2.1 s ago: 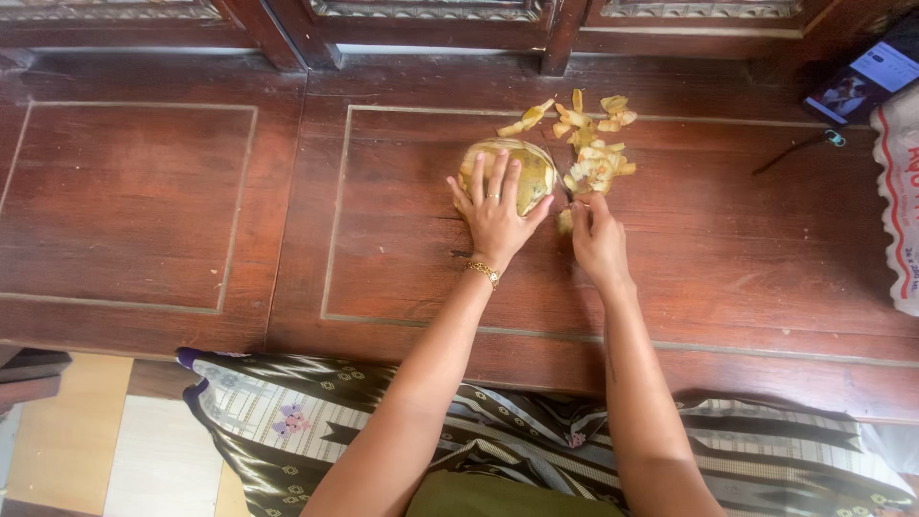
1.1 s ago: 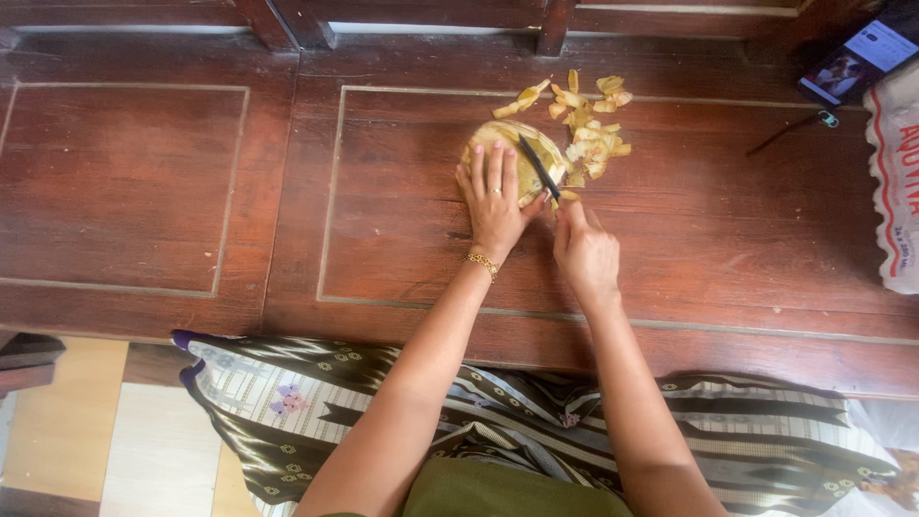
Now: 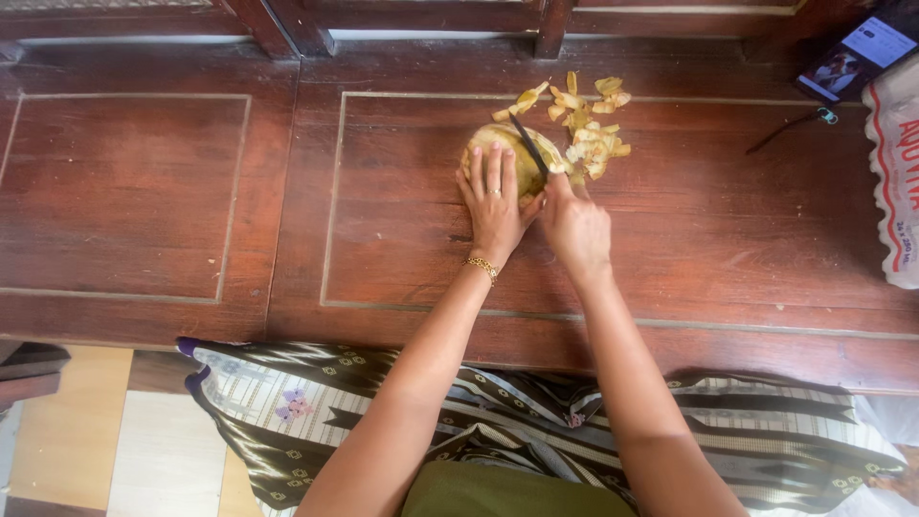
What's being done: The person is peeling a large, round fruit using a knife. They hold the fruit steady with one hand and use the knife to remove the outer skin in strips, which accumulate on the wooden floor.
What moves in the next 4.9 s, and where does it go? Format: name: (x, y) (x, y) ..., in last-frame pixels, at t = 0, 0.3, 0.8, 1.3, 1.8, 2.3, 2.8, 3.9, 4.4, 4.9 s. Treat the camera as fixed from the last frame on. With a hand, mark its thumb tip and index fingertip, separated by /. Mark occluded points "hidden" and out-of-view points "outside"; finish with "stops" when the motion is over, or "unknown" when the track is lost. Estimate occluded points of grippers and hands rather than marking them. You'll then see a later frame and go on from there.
dark-bladed knife: (534, 152) (547, 142) (537, 150) (549, 158) (550, 139) (543, 149) (552, 159) (566, 167) (533, 165) (522, 149)
right hand: (554, 182)/(555, 184) (560, 170)/(553, 174) (556, 181)/(560, 181) (573, 190)/(575, 189) (560, 162)/(554, 169) (563, 179)/(567, 188) (575, 185)/(573, 184) (577, 182)/(579, 179) (557, 195)/(560, 187) (546, 179)/(549, 171)

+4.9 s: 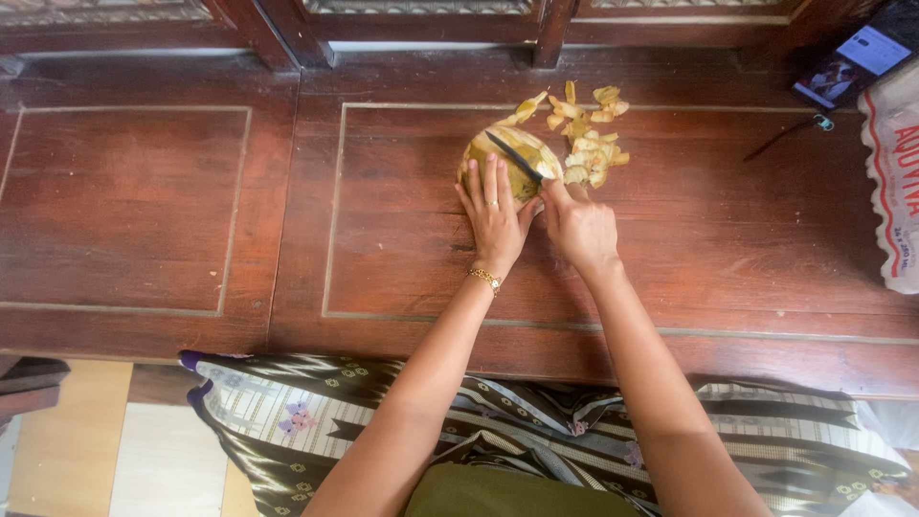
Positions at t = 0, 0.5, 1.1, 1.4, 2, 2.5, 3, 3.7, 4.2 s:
dark-bladed knife: (521, 164) (527, 158) (537, 171) (528, 163) (526, 160) (520, 146) (542, 168) (529, 157) (516, 135)
right hand: (546, 193)/(549, 186) (545, 183)/(546, 177) (564, 199)/(571, 197) (557, 190)/(563, 186) (551, 185)/(557, 196) (536, 174)/(544, 171) (572, 194)/(576, 195) (556, 180)/(555, 180) (537, 165)/(543, 166)

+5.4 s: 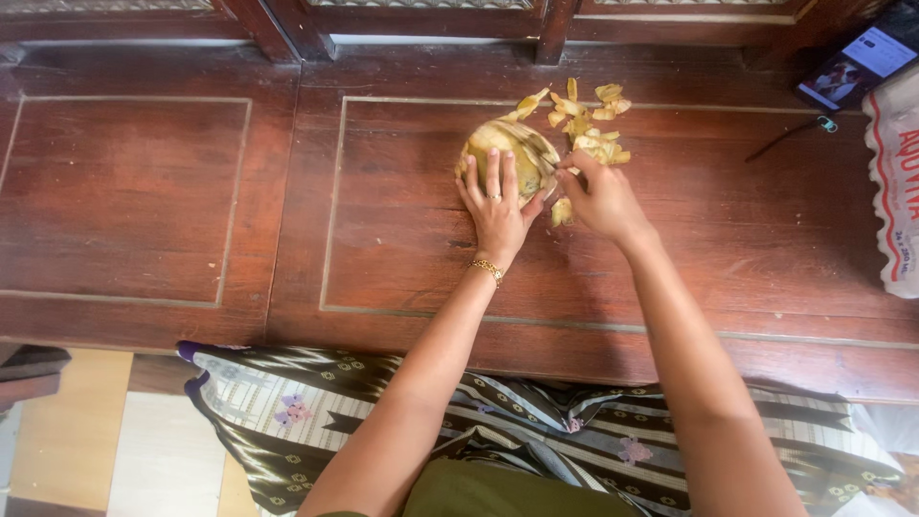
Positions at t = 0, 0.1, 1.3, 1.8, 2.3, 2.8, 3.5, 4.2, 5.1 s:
dark-bladed knife: (541, 158) (543, 164) (541, 136) (525, 134) (548, 161) (545, 158) (539, 148) (548, 170) (516, 181)
left hand: (546, 193)/(508, 156) (546, 192)/(508, 155) (547, 190)/(509, 152) (545, 191)/(508, 153) (543, 189)/(508, 154) (546, 191)/(507, 152) (547, 192)/(508, 154) (546, 191)/(507, 155) (539, 187)/(481, 150)
right hand: (562, 176)/(560, 179) (566, 182)/(567, 179) (558, 161)/(553, 166) (548, 156)/(554, 167) (564, 173)/(569, 180) (561, 178)/(570, 181) (550, 185)/(563, 177) (565, 201)/(573, 206) (531, 222)/(544, 207)

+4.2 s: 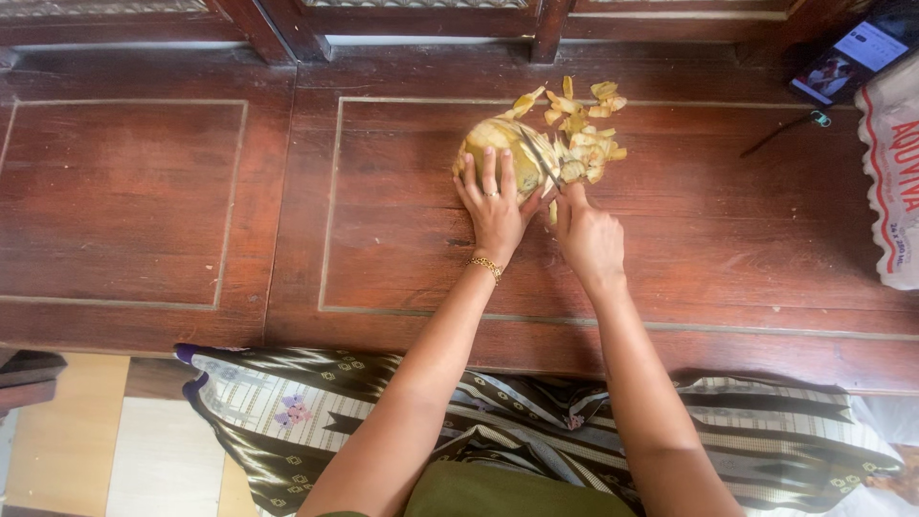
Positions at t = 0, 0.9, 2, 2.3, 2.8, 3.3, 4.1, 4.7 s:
dark-bladed knife: (546, 167) (513, 177) (507, 151) (509, 168) (506, 152) (515, 165) (536, 167) (510, 151)
left hand: (544, 188)/(504, 152) (537, 184)/(478, 147) (519, 180)/(480, 151) (530, 196)/(482, 151) (521, 183)/(481, 146) (547, 195)/(482, 151) stops
right hand: (563, 197)/(570, 202) (530, 218)/(542, 203) (520, 182)/(524, 173) (532, 199)/(539, 193) (530, 184)/(534, 179) (552, 194)/(552, 189) (575, 192)/(573, 181) (536, 181)/(542, 182)

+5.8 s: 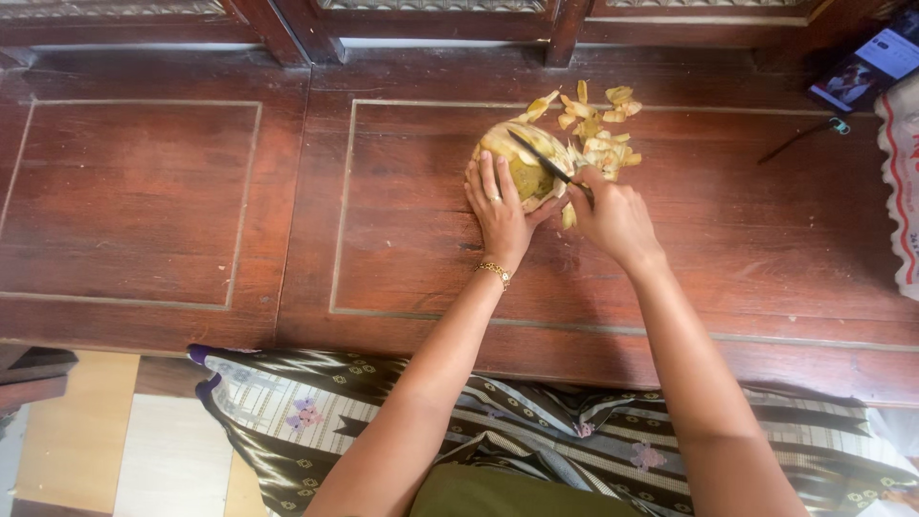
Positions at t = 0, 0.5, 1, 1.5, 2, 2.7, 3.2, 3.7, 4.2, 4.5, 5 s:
dark-bladed knife: (546, 162) (525, 138) (553, 154) (574, 175) (536, 164) (540, 169) (549, 155) (541, 147) (552, 165) (563, 159) (561, 161)
left hand: (559, 199)/(498, 156) (558, 206)/(499, 157) (560, 202)/(498, 158) (533, 224)/(521, 136) (547, 185)/(506, 156) (558, 219)/(510, 163) (559, 225)/(512, 162) (553, 218)/(512, 160) (559, 227)/(512, 162) (556, 218)/(512, 162) (566, 213)/(513, 161)
right hand: (576, 189)/(579, 188) (544, 158)/(551, 162) (573, 175)/(578, 184) (576, 189)/(570, 188) (562, 201)/(566, 205) (562, 218)/(562, 202) (559, 186)/(558, 182) (559, 192)/(563, 186) (565, 207)/(575, 206) (571, 182)/(569, 186) (579, 202)/(579, 196)

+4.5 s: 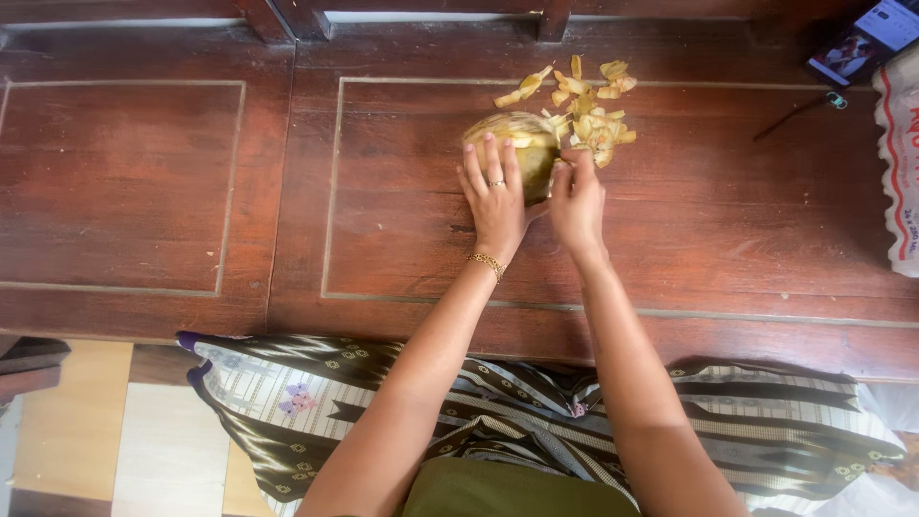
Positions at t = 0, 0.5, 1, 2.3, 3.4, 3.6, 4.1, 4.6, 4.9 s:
dark-bladed knife: (557, 142) (555, 144) (564, 147) (549, 152) (558, 128) (571, 123) (560, 114) (575, 152) (530, 154)
left hand: (551, 203)/(505, 146) (560, 198)/(506, 144) (559, 196)/(503, 144) (549, 191)/(521, 141) (543, 182)/(523, 134) (518, 177)/(526, 136) (532, 179)/(524, 135) (564, 198)/(517, 141) (531, 176)/(504, 141)
right hand: (565, 165)/(564, 169) (573, 186)/(574, 180) (570, 180)/(566, 178) (571, 191)/(571, 190) (577, 168)/(580, 165) (577, 163)/(571, 157) (572, 139)/(574, 121) (593, 159)/(607, 144) (553, 200)/(560, 188)

